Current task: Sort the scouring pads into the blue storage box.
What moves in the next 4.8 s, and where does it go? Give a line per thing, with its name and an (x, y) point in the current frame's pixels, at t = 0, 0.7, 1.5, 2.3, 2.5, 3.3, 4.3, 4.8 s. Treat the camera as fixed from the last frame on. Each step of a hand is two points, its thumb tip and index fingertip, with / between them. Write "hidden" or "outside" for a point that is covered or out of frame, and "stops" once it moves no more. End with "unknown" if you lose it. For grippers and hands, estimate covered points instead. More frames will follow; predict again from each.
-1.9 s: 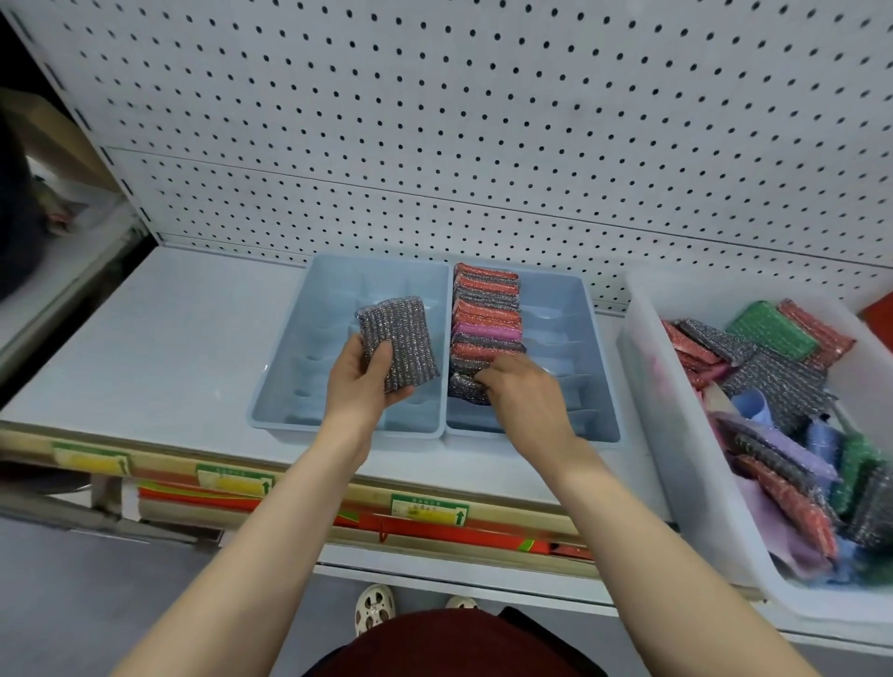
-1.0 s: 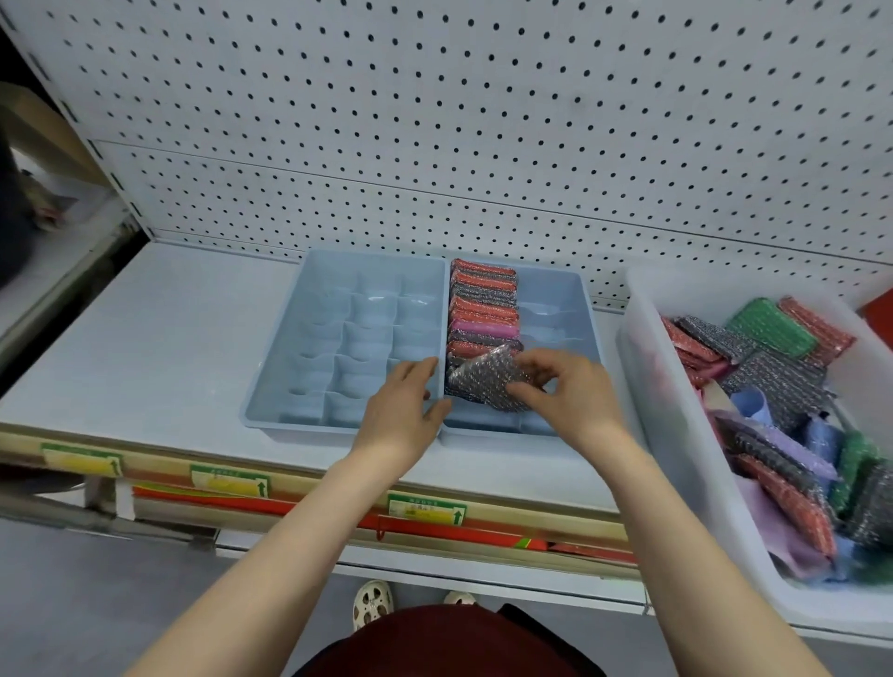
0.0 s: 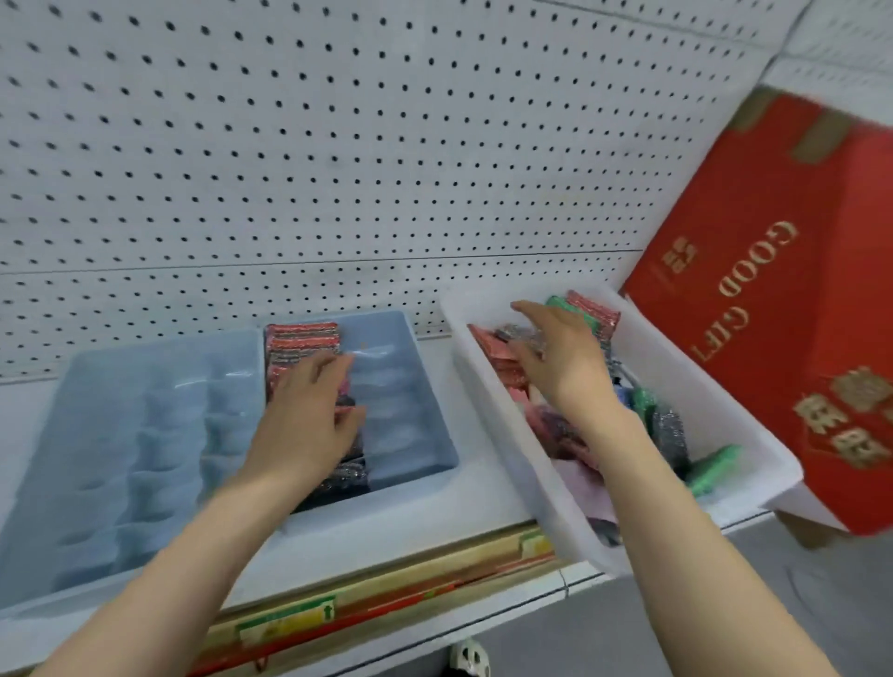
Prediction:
gray scouring pad: (570, 370) (574, 363) (526, 304) (327, 370) (307, 459) (311, 491) hidden hidden
gray scouring pad: hidden hidden hidden (219, 376) (160, 389) (228, 428) (296, 494) (286, 491)
gray scouring pad: hidden hidden hidden hidden hidden hidden (195, 417) (247, 404)
gray scouring pad: (532, 343) (551, 340) (468, 274) (145, 347) (73, 370) (157, 382) (112, 399) (177, 377)
red scouring pad: hidden hidden (481, 345) (221, 434) (180, 444) (220, 482) (214, 477) (248, 472)
left hand: (361, 404)/(349, 353) (529, 360)/(539, 329) (469, 285)/(457, 290) (206, 377)/(157, 360) (141, 393)/(93, 385) (231, 421)/(168, 391) (181, 426)/(121, 414) (246, 408)/(185, 387)
right hand: (514, 342)/(518, 308) (568, 386)/(577, 348) (533, 289)/(525, 298) (353, 373)/(345, 365) (340, 448)/(347, 431) (265, 413)/(283, 389) (315, 478)/(315, 477) (284, 386)/(293, 377)

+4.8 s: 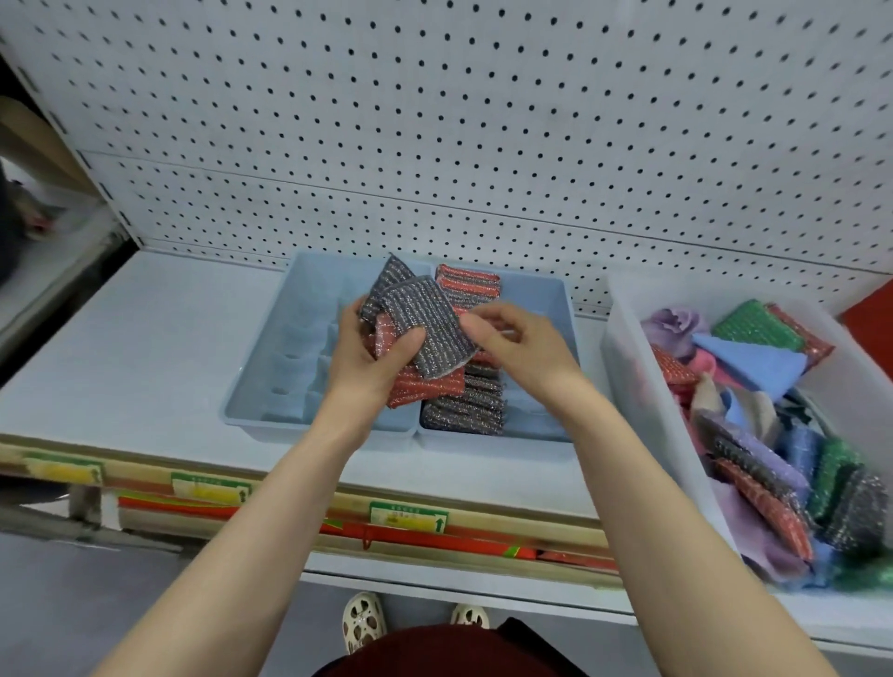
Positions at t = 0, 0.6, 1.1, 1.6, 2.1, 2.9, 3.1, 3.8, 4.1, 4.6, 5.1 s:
gray scouring pad: (427, 325) (543, 272) (515, 287) (513, 307) (517, 316) hidden hidden hidden hidden hidden hidden
gray scouring pad: (389, 285) (412, 254) (429, 249) (435, 255) (456, 266) (525, 313) (517, 320) (517, 307) stops
red scouring pad: (416, 382) (429, 309) (438, 301) (442, 307) (458, 320) (435, 311) (435, 312) (505, 287) (543, 302) (515, 319) hidden
red scouring pad: hidden hidden hidden hidden hidden hidden hidden (454, 323) (452, 320) (442, 325) (490, 328)
left hand: (429, 327)/(384, 297) (420, 284)/(396, 269) (425, 271)/(401, 254) (431, 278)/(410, 260) (452, 291)/(426, 269) (417, 309)/(401, 278) (422, 314)/(397, 279) (448, 325)/(443, 286) (434, 325)/(420, 291) (426, 330)/(415, 298) (460, 336)/(453, 296)
right hand: (463, 317)/(466, 314) (565, 276)/(561, 265) (552, 287)/(539, 284) (543, 309)/(535, 311) (554, 323)/(540, 305) (564, 311)/(545, 296) (549, 326)/(529, 312) (517, 290)/(528, 285) (563, 306)/(558, 293) (538, 327)/(532, 320) (507, 321)/(512, 310)

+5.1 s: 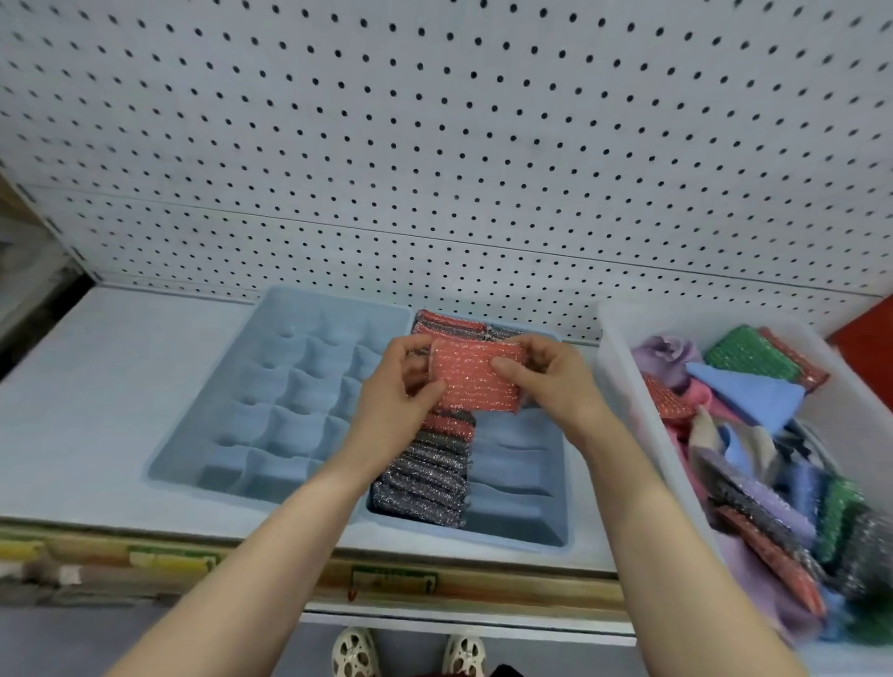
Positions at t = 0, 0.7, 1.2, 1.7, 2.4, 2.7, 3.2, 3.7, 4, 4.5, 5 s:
red scouring pad: (476, 374) (496, 359) (491, 365) (498, 362) (498, 362) (498, 362) (498, 362) (498, 362) hidden hidden hidden
green scouring pad: (751, 355) (751, 355) (751, 355) (751, 355) (779, 361) outside (816, 362) (591, 351) (495, 370) stops
red scouring pad: (795, 359) (795, 359) (795, 359) (795, 359) (766, 348) (823, 323) (683, 354) (447, 325) (395, 330) (436, 334) (512, 334)
red scouring pad: (666, 399) (666, 399) (666, 399) (666, 399) (695, 360) (707, 343) (636, 363) (384, 342) (340, 348) (383, 346) (376, 339)
left hand: (444, 384)/(435, 340) (457, 384)/(455, 348) (453, 384)/(452, 350) (556, 405)/(575, 372) (689, 395)/(685, 382) (693, 340)/(690, 327) (710, 379)/(658, 351) (442, 342)/(396, 329) (377, 345)/(342, 319) (419, 353)/(391, 320) (411, 338)/(385, 309)
right hand: (495, 365)/(499, 353) (525, 377)/(515, 354) (524, 377)/(510, 360) (783, 410)/(787, 368) (762, 379)/(776, 349) (888, 318)/outside (732, 362)/(722, 357) (577, 341)/(583, 333) (529, 373)/(521, 355) (484, 323)/(485, 330) (522, 332)/(529, 318)

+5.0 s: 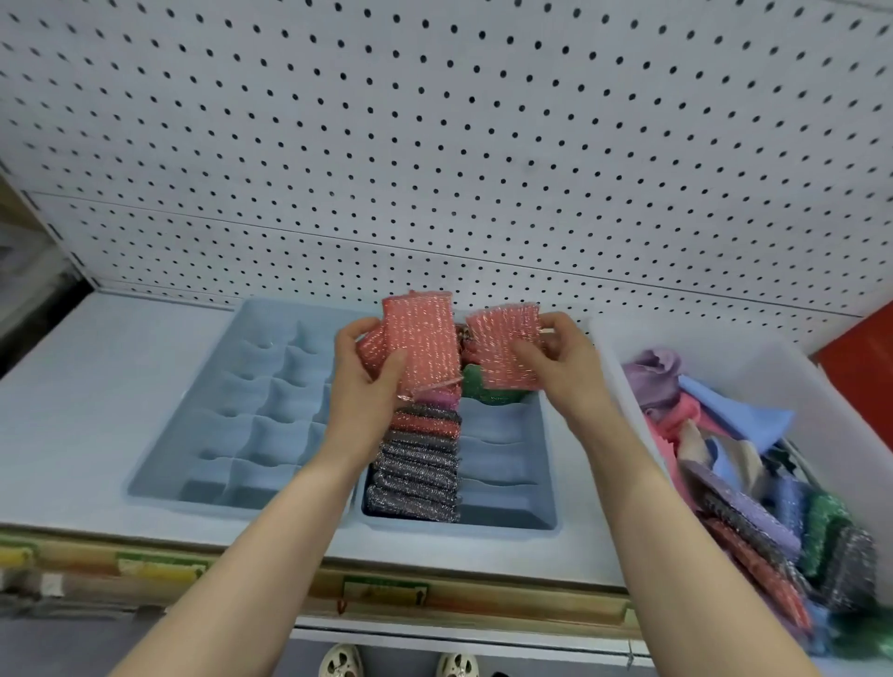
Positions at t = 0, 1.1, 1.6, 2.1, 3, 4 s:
red scouring pad: (421, 341) (456, 365) (487, 399) (479, 404) hidden hidden
red scouring pad: (373, 349) (407, 358) (395, 360) (406, 382) (487, 409) (497, 413)
left hand: (407, 348)/(383, 320) (425, 369)/(414, 343) (382, 372)/(367, 356) (388, 384)/(376, 368) (430, 440)/(439, 405) (720, 546)/(753, 482)
right hand: (515, 345)/(522, 331) (463, 368)/(469, 343) (515, 394)/(500, 381) (481, 363)/(482, 347) (509, 421)/(504, 396) outside/(845, 485)

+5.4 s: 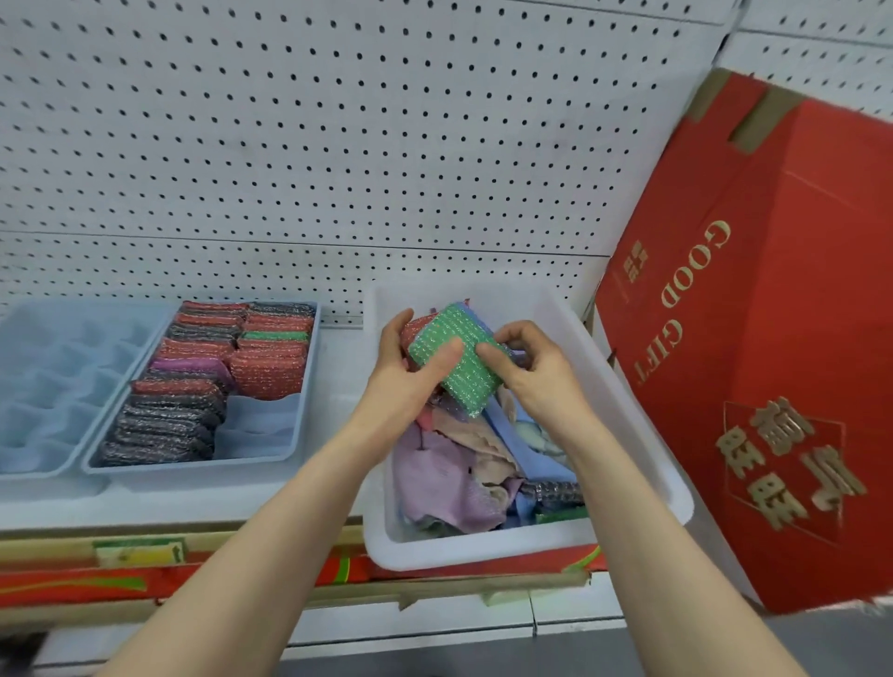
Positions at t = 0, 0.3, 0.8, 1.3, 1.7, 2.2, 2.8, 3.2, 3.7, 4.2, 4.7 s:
bunch of green, blue and red scouring pads: (455, 355) (448, 353) (486, 368) (456, 348) (458, 353) (439, 344) (444, 347) (449, 349) (424, 327) (346, 309) (168, 312)
green scouring pad: (561, 514) (561, 514) (561, 514) (561, 514) (561, 514) (550, 478) (539, 442) (550, 349) (446, 351) (365, 319) (184, 312)
gray scouring pad: (554, 491) (554, 491) (554, 491) (560, 497) (539, 452) (536, 445) (524, 467) (524, 467) (524, 467) (532, 405) (353, 305)
left hand: (465, 337)/(415, 310) (449, 359)/(407, 312) (491, 373)/(450, 326) (449, 355)/(411, 313) (461, 358)/(428, 308) (435, 353)/(403, 305) (437, 354)/(407, 305) (450, 356)/(416, 305) (462, 344)/(420, 297) (370, 317)/(336, 296) (192, 304)/(157, 301)
right hand: (479, 342)/(491, 345) (513, 371)/(511, 357) (549, 477)/(567, 467) (535, 477)/(580, 467) (522, 443)/(533, 420) (532, 498)/(548, 481) (542, 477)/(557, 408) (558, 349)/(574, 338) (512, 362)/(512, 337) (541, 411)/(557, 396) (382, 304)/(389, 281)

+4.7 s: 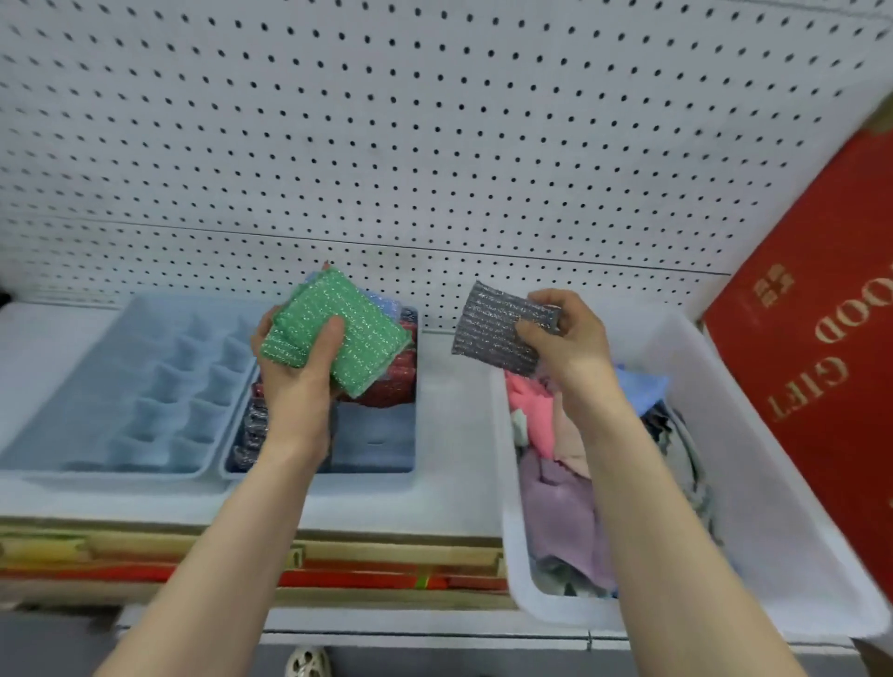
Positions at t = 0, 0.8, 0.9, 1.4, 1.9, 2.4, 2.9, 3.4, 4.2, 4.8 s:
bunch of green, blue and red scouring pads: (310, 324) (217, 310) (219, 312) (235, 312) (247, 321) (258, 340) (272, 351) (217, 322) (249, 345) (281, 368)
green scouring pad: (346, 332) (142, 293) (142, 294) (139, 293) (278, 354) (210, 355) stops
gray scouring pad: (502, 328) (367, 386) (365, 383) (328, 375) hidden hidden hidden hidden hidden hidden
purple scouring pad: hidden hidden hidden hidden hidden hidden hidden (355, 375) (356, 401) (343, 396)
left hand: (340, 320)/(293, 310) (241, 307)/(209, 291) (245, 312)/(217, 293) (263, 305)/(241, 290) (230, 300)/(209, 290) (247, 317)/(237, 303) (281, 349)/(276, 309) (221, 314)/(213, 295) (244, 333)/(243, 318) (282, 363)/(280, 325)
right hand: (519, 324)/(530, 301) (398, 399)/(384, 377) (395, 401)/(380, 374) (281, 332)/(306, 325) (381, 367)/(382, 355) (335, 331)/(343, 330) (351, 301)/(340, 293) (398, 353)/(375, 324) (391, 415)/(379, 396) (332, 323)/(330, 317)

